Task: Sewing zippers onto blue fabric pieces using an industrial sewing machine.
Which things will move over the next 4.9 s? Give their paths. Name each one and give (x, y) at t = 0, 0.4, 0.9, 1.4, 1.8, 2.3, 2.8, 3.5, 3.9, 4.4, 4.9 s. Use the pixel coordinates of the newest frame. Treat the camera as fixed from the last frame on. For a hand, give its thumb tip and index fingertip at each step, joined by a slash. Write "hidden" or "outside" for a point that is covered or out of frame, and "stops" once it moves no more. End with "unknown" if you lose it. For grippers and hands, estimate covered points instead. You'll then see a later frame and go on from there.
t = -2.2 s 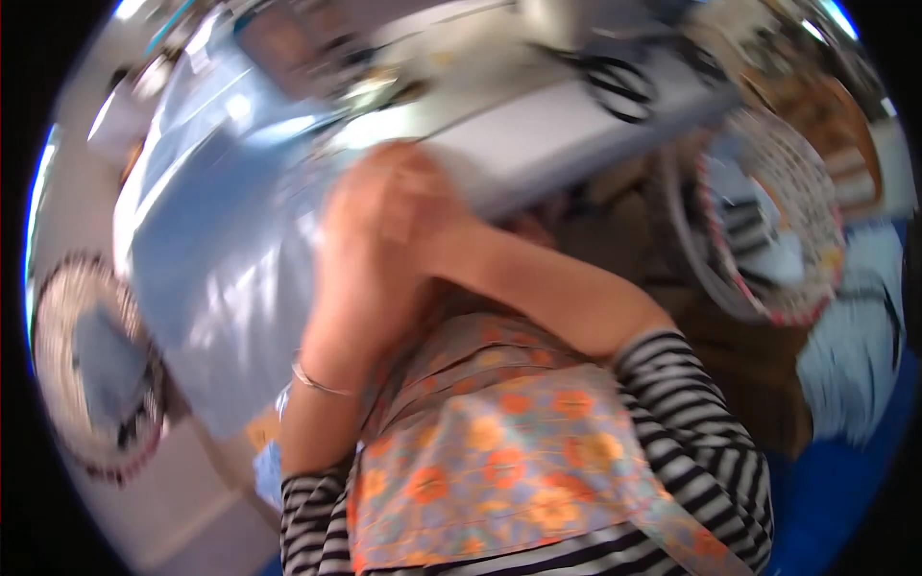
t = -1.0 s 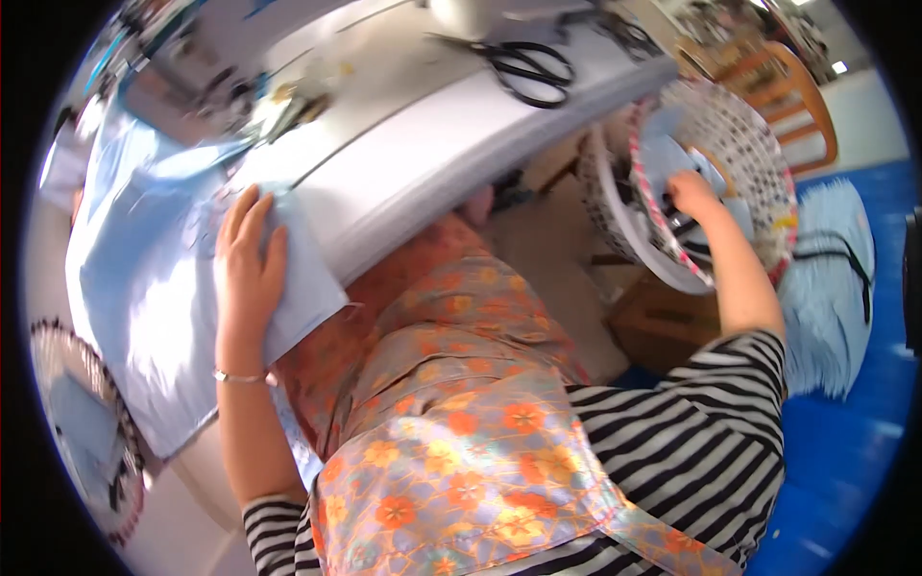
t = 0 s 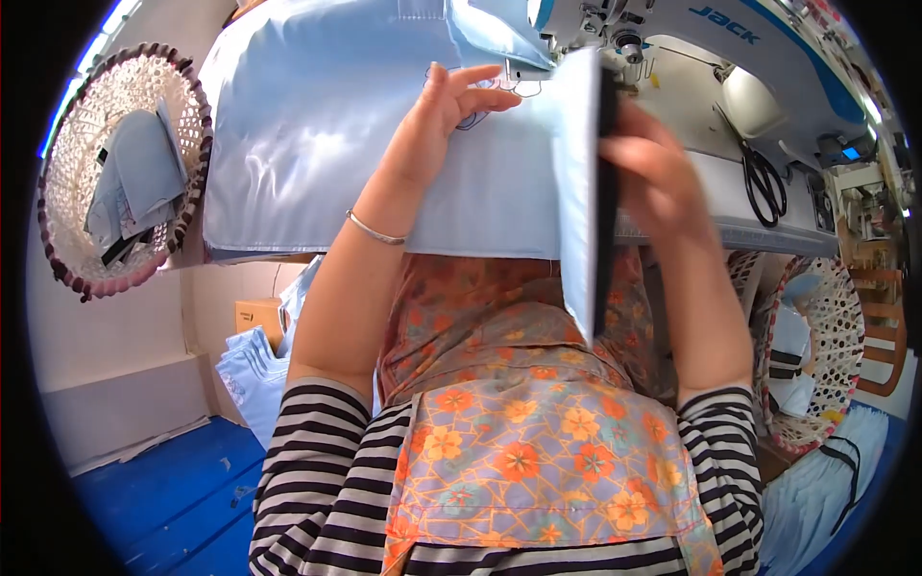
large light blue fabric panel: (353, 144) (353, 144) (363, 145) (369, 140) (372, 133) (367, 137) (367, 133) (370, 131) (373, 125) (375, 117) (374, 101)
blue zipper flap with round patch: (583, 194) (479, 171) (502, 169) (501, 182) (501, 182) (498, 182) (503, 176) (509, 162) (511, 162) (510, 140) (503, 102)
left hand: (450, 69)/(505, 75) (386, 72)/(468, 63) (471, 114)/(460, 56) (514, 126)/(546, 104) (542, 129)/(544, 119) (539, 136)/(556, 114) (547, 126)/(552, 114) (549, 117)/(555, 103) (550, 130)/(559, 113) (548, 123)/(556, 109) (541, 147)/(561, 128)
right hand: (616, 143)/(562, 100) (574, 119)/(537, 106) (570, 156)/(567, 126) (563, 167)/(553, 151) (566, 172)/(555, 152) (577, 147)/(571, 125) (580, 111)/(573, 97) (614, 83)/(609, 74) (634, 68)/(634, 56) (592, 137)/(577, 121) (588, 151)/(573, 129)

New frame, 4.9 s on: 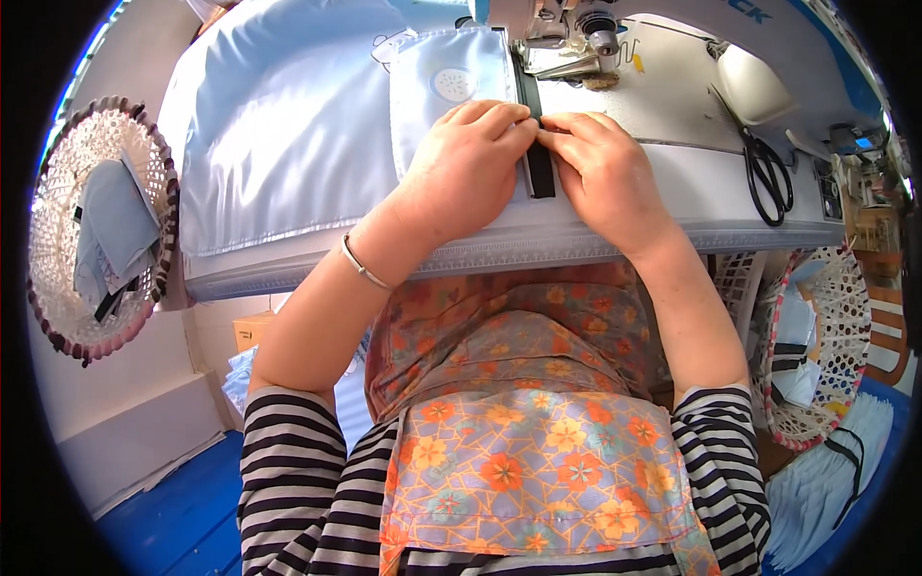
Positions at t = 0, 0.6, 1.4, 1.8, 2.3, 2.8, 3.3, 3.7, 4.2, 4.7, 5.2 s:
large light blue fabric panel: (317, 130) (317, 103) (315, 96) (316, 74) (310, 68) (317, 88) (294, 44) stops
blue zipper flap with round patch: (461, 108) (453, 76) (445, 59) (441, 40) (431, 28) (444, 38) (446, 31) (447, 26) stops
large blue bear-print fabric panel: hidden hidden hidden hidden hidden hidden (325, 413) (327, 413) (289, 391) (302, 317) (248, 228)
left hand: (509, 156)/(531, 132) (513, 129)/(528, 104) (506, 112)/(525, 89) (505, 112)/(520, 99) (494, 89)/(514, 77) (500, 130)/(510, 119) (342, 335)/(328, 334) (357, 334)/(344, 335) (187, 404)/(180, 396) (566, 381)/(572, 372) (346, 166)/(325, 98)
right hand: (565, 154)/(545, 132) (559, 150)/(537, 127) (548, 134)/(536, 116) (550, 117)/(539, 99) (613, 48)/(614, 30) (576, 147)/(575, 129) (630, 176)/(614, 152) (648, 177)/(635, 152) (621, 162)/(606, 143) (420, 333)/(411, 297) (469, 384)/(457, 377)

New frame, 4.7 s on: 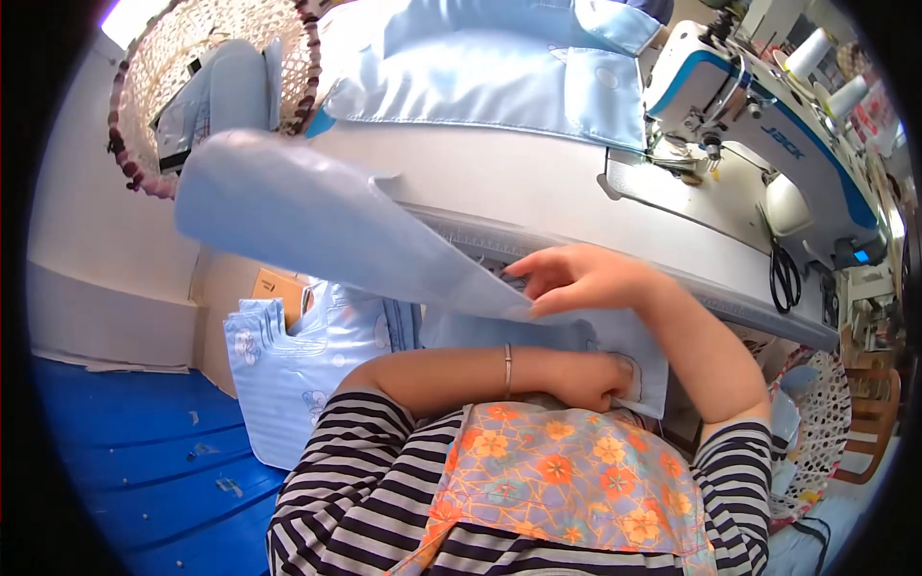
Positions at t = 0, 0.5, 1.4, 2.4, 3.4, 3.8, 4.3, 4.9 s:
large blue bear-print fabric panel: (396, 266) (417, 160) (438, 189) (447, 216) (462, 201) (462, 201) (485, 190) (485, 186)
plain blue zipper flap: hidden hidden (245, 89) (588, 199) (591, 200) (587, 216) (589, 226) (586, 226)
left hand: (600, 404)/(606, 400) (548, 153)/(552, 105) (296, 101)/(288, 96) (569, 154)/(569, 116) (572, 154)/(588, 123) (570, 155)/(571, 148) (627, 192)/(645, 185) (628, 189)/(644, 177)
right hand: (533, 301)/(515, 282) (546, 364)/(541, 353) (611, 225)/(608, 186) (626, 205)/(641, 168) (637, 198)/(621, 189) (637, 230)/(643, 218) stops

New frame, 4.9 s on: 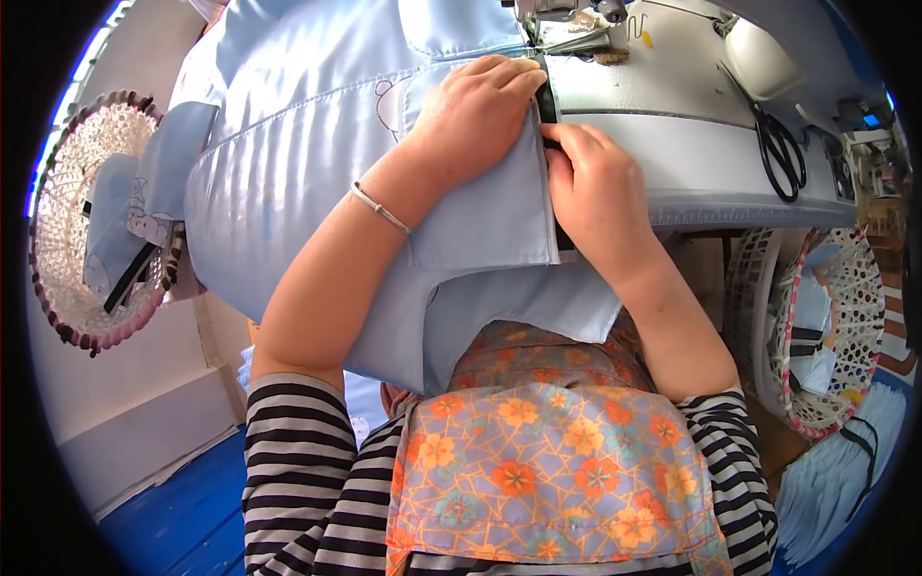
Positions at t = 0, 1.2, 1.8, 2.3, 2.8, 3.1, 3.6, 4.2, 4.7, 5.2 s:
large blue bear-print fabric panel: (324, 202) (336, 190) (336, 171) (331, 168) (327, 175) (323, 166) (321, 145) (324, 142) (341, 110) (339, 97)
plain blue zipper flap: (483, 173) (483, 163) (490, 138) (489, 137) (479, 126) (476, 117) (474, 80) (460, 45) (452, 11) (447, 5)
left hand: (524, 102)/(541, 77) (538, 93)/(536, 84) (531, 77)/(532, 71) (523, 86)/(539, 69) (521, 98)/(542, 75) (514, 91)/(535, 70) (519, 99)/(534, 75) (516, 120)/(538, 94) (508, 80)/(535, 59) (502, 71)/(532, 58)
right hand: (558, 153)/(548, 136) (565, 81)/(555, 67) (612, 23)/(615, 19) (588, 89)/(583, 82) (561, 155)/(545, 129) (564, 156)/(549, 132) (567, 139)/(554, 119) (576, 105)/(563, 90) (572, 74)/(557, 62) (620, 32)/(622, 25)

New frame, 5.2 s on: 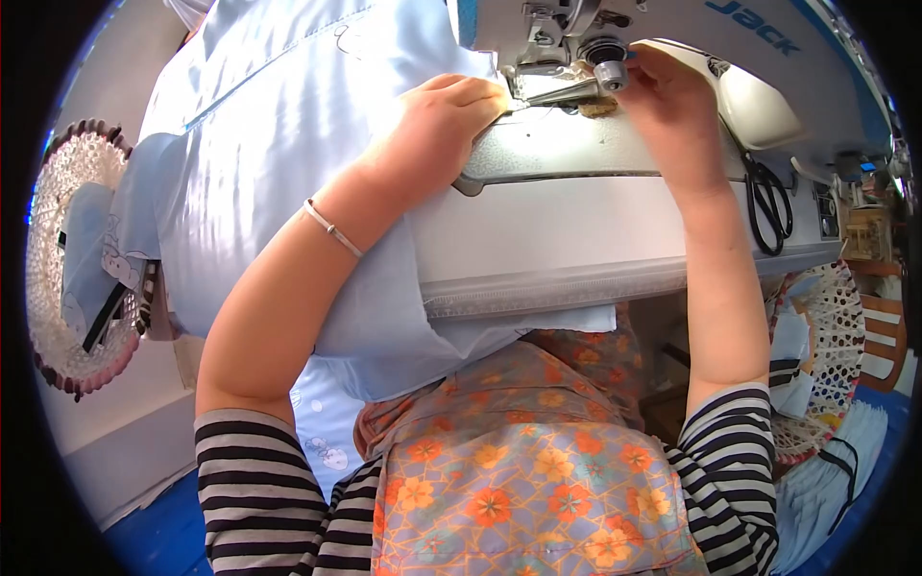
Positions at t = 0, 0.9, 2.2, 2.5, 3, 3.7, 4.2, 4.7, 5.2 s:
large blue bear-print fabric panel: (295, 158) (317, 248) (323, 201) (311, 208) (291, 219) (289, 227) (262, 218) (268, 224) (279, 217)
blue bear-print zipper flap: hidden hidden (773, 333) (768, 333) (769, 334) (749, 291) (447, 221) (447, 225) (447, 234)
left hand: (470, 121)/(503, 105) (393, 319)/(365, 263) (422, 195)/(429, 141) unknown
right hand: (602, 81)/(604, 71) (609, 273)/(610, 255) (777, 360)/(776, 347) (764, 371)/(760, 361) (755, 378)/(759, 364) (806, 328)/(816, 262) (516, 181)/(521, 167) (515, 178)/(504, 169) (517, 178)/(508, 173)

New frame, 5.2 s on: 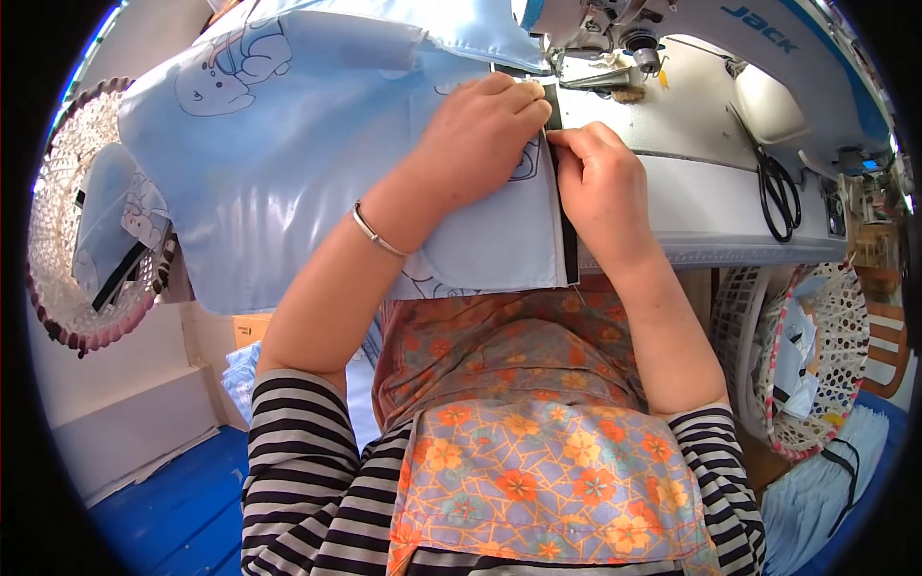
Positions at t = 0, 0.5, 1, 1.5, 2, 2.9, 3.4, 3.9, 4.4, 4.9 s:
large blue bear-print fabric panel: (324, 166) (315, 157) (323, 162) (328, 152) (324, 140) (314, 113) (322, 85) (323, 67) (326, 61) (306, 130)
blue bear-print zipper flap: (493, 194) (498, 193) (491, 201) (500, 189) (499, 170) (492, 102) (480, 60) (474, 31) (474, 23) (466, 47)
left hand: (523, 130)/(543, 111) (533, 126)/(548, 99) (543, 141)/(551, 121) (549, 121)/(554, 110) (544, 118)/(555, 103) (536, 158)/(562, 127) (533, 113)/(551, 94) (525, 108)/(548, 91) (520, 92)/(547, 80) (567, 285)/(582, 268)
right hand: (563, 146)/(555, 141) (569, 140)/(558, 132) (578, 116)/(561, 96) (588, 104)/(577, 87) (637, 60)/(637, 51) (594, 164)/(576, 141) (588, 137)/(572, 118) (592, 110)/(584, 98) (642, 64)/(643, 47) (598, 190)/(583, 171)

